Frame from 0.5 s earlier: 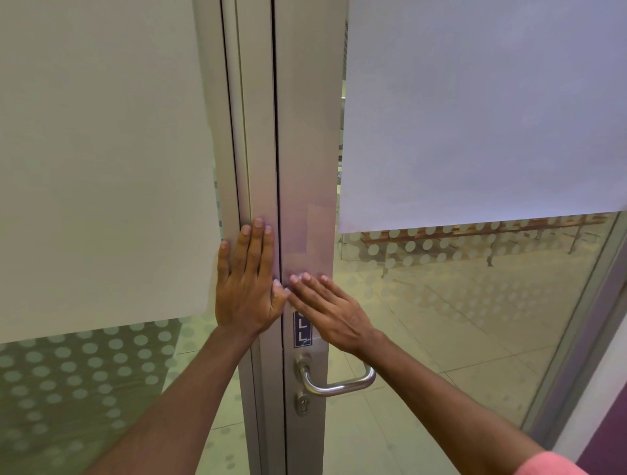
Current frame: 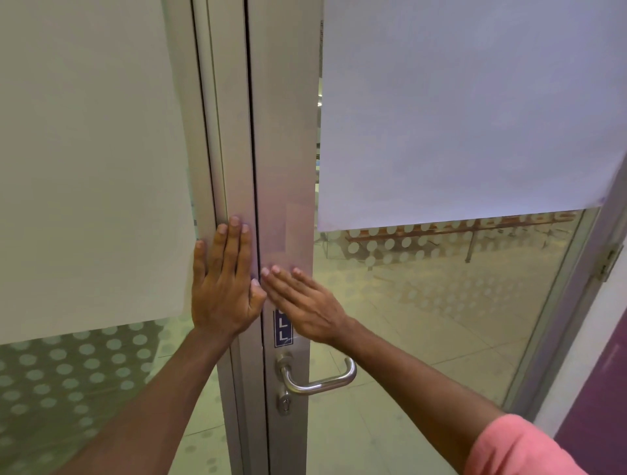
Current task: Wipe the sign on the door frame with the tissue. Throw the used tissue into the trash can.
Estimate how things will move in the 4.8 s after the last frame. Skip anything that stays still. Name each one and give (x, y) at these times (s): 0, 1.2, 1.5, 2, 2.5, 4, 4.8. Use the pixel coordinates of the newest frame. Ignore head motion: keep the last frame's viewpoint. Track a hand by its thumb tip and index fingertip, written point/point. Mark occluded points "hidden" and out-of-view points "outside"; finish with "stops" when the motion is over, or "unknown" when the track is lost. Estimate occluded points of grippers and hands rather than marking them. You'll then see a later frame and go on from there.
left hand: (252, 274)/(240, 223) (251, 275)/(241, 222) (251, 275)/(241, 223) (251, 275)/(241, 222) (250, 278)/(240, 223) outside outside
right hand: (285, 297)/(264, 274) (309, 341)/(275, 335) (308, 285)/(277, 267) (296, 336)/(266, 317) (315, 255)/(293, 220) outside outside

